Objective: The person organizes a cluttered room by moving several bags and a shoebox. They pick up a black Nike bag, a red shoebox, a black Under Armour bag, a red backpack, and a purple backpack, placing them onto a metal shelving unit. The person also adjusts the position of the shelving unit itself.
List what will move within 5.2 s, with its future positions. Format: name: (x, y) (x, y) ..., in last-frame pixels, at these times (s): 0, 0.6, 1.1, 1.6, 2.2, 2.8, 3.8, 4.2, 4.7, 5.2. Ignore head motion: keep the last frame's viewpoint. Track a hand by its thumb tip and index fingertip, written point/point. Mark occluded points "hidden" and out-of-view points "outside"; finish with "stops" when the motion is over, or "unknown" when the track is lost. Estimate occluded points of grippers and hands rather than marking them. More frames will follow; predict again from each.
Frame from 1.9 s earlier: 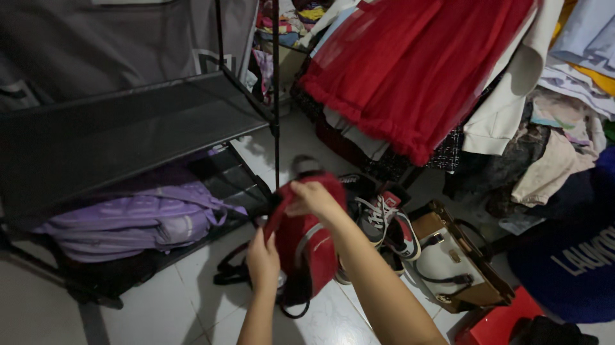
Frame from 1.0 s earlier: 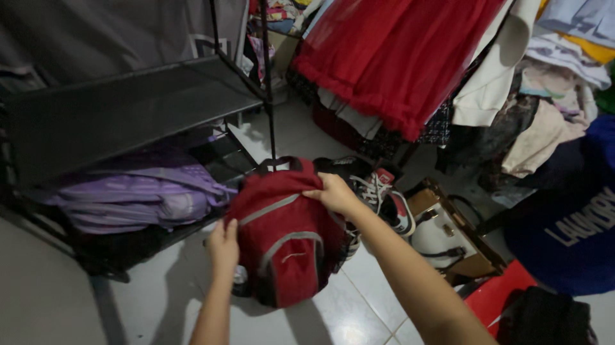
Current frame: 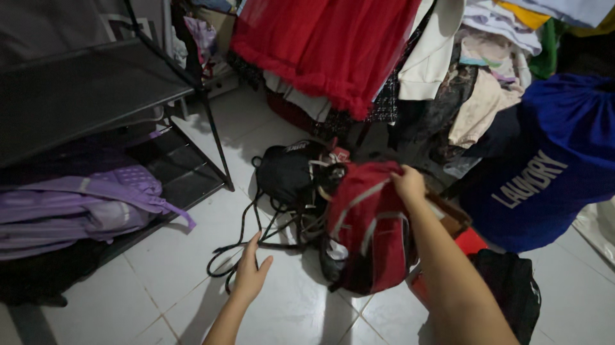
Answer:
red backpack: (370, 226) (300, 228) stops
purple backpack: (77, 206) (77, 206) (77, 206) (49, 205) (92, 223) (260, 223) (209, 234) stops
black FUBU bag: (43, 273) (43, 273) (43, 273) (43, 273) (43, 273) (43, 273) (43, 273) (22, 239) (72, 257) (180, 287)
left hand: (271, 258)/(258, 233) (208, 237)/(186, 218) (34, 262)/outside outside outside (144, 206)/(135, 188) (72, 278)/(40, 278) (65, 264)/(57, 259) (35, 220)/(40, 212) (166, 219)/(177, 211)
right hand: (392, 172)/(401, 165) (282, 171)/(270, 145) (61, 243)/(39, 199) (16, 223)/(24, 196) (156, 217)/(145, 199) (314, 191)/(317, 192) (181, 241)/(165, 206) (205, 260)/(196, 233) (193, 271)/(186, 236) (201, 280)/(213, 250)

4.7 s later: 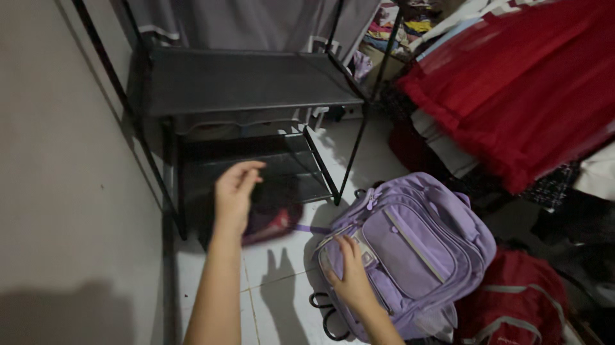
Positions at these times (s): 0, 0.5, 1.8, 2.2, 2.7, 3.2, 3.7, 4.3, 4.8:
black FUBU bag: (261, 211) (311, 285) (316, 257) stops
black metal shelving unit: (248, 84) (248, 84) (248, 84) (248, 84) (252, 77) (249, 78) (244, 66) (250, 63) (271, 55)
left hand: (256, 171)/(260, 166) (331, 214)/(341, 211) (257, 196)/(254, 181) (151, 119)/(101, 97) (125, 92)/(128, 100) (141, 113)/(107, 88) (168, 169)/(142, 144) (188, 178)/(157, 144) (189, 147)/(173, 95)
right hand: (327, 271)/(336, 237) (324, 283)/(339, 260) (350, 216)/(364, 177) (361, 138)/(370, 90) (358, 123)/(373, 89) (355, 132)/(370, 94) (350, 126)/(363, 88) (360, 136)/(362, 93) (365, 129)/(365, 89)

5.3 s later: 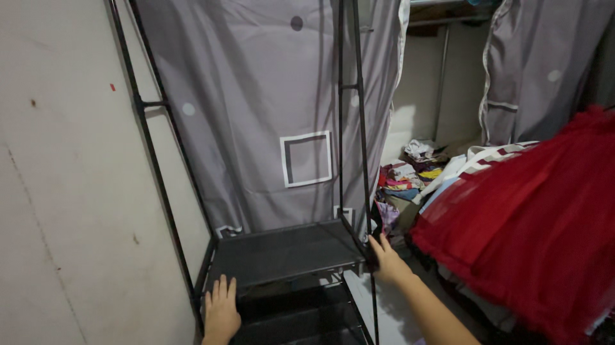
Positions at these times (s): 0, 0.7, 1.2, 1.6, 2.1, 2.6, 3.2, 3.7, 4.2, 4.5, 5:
left hand: (232, 312)/(232, 279) (197, 264)/(200, 225) (139, 225)/(118, 161) (115, 219)/(87, 147) (126, 234)/(103, 166) (198, 261)/(171, 207) (232, 304)/(211, 253) (234, 318)/(214, 267) (232, 318)/(215, 268) (229, 292)/(217, 244) (214, 273)/(207, 229)
right hand: (374, 273)/(370, 236) (350, 207)/(339, 158) (345, 161)/(371, 81) (354, 162)/(381, 78) (358, 171)/(381, 87) (353, 218)/(373, 143) (357, 271)/(372, 206) (353, 283)/(368, 220) (355, 283)/(368, 220) (358, 270)/(370, 208) (353, 254)/(361, 199)

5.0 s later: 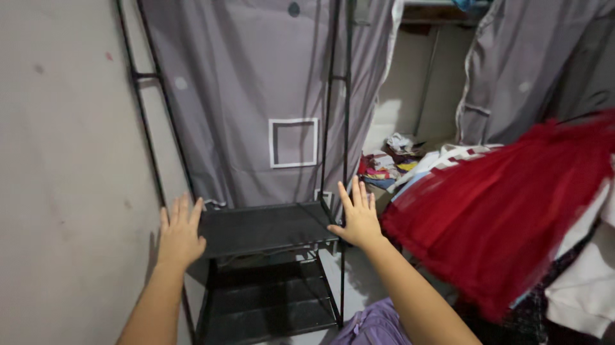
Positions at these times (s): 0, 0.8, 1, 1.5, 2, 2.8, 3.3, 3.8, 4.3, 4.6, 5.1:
left hand: (203, 239)/(199, 198) outside/(318, 319) outside outside (245, 342)/(241, 342) (202, 296)/(198, 270) (201, 290)/(201, 263) (201, 289)/(197, 265) stops
right hand: (331, 230)/(342, 182) (392, 329)/(412, 291) outside/(399, 324) outside/(358, 335) outside/(314, 344) (227, 291)/(223, 265) (294, 252)/(310, 239) (288, 248)/(300, 238) (253, 232)/(265, 209) (220, 238)/(231, 215) (202, 253)/(205, 230)

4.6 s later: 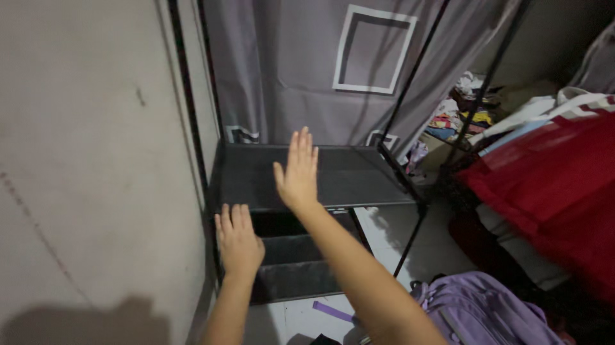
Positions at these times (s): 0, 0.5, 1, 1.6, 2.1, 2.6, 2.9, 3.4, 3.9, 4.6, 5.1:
left hand: (252, 234)/(243, 204) (252, 235)/(242, 206) (251, 233)/(242, 207) (252, 237)/(241, 206) (253, 237)/(241, 206) (252, 235)/(241, 205) (251, 236)/(242, 207) (253, 237)/(242, 208) (252, 238)/(243, 210) (257, 241)/(243, 205) (261, 308)/(271, 275)
right hand: (275, 166)/(295, 135) (245, 184)/(250, 152) (276, 172)/(294, 148) (340, 153)/(362, 133) (369, 169)/(400, 147) (366, 179)/(394, 161) (340, 169)/(370, 143) (260, 190)/(272, 160) (247, 195)/(255, 168) (295, 231)/(304, 207) (301, 273)/(317, 254)

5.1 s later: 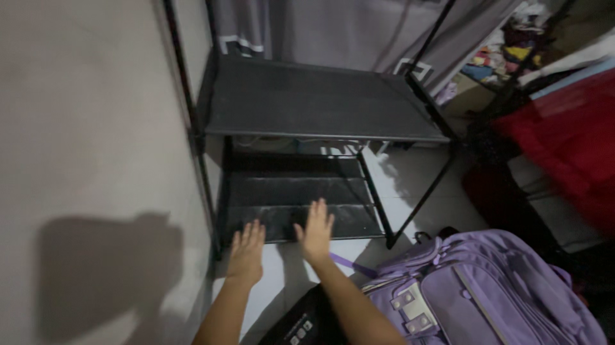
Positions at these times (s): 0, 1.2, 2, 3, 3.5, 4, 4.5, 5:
black FUBU bag: (307, 324) (307, 324) (307, 324) (307, 324) outside outside outside outside
left hand: (249, 258)/(261, 224) (251, 262)/(259, 226) (246, 258)/(245, 224) (281, 263)/(282, 225) (348, 339)/(348, 303) (323, 294)/(317, 295) (239, 241)/(246, 234) (288, 260)/(252, 237)
right hand: (295, 223)/(315, 203) (284, 216)/(296, 193) (326, 217)/(346, 201) (330, 247)/(342, 230) (354, 331)/(352, 313) outside/(374, 337) (338, 339)/(388, 300) (310, 306)/(334, 270)

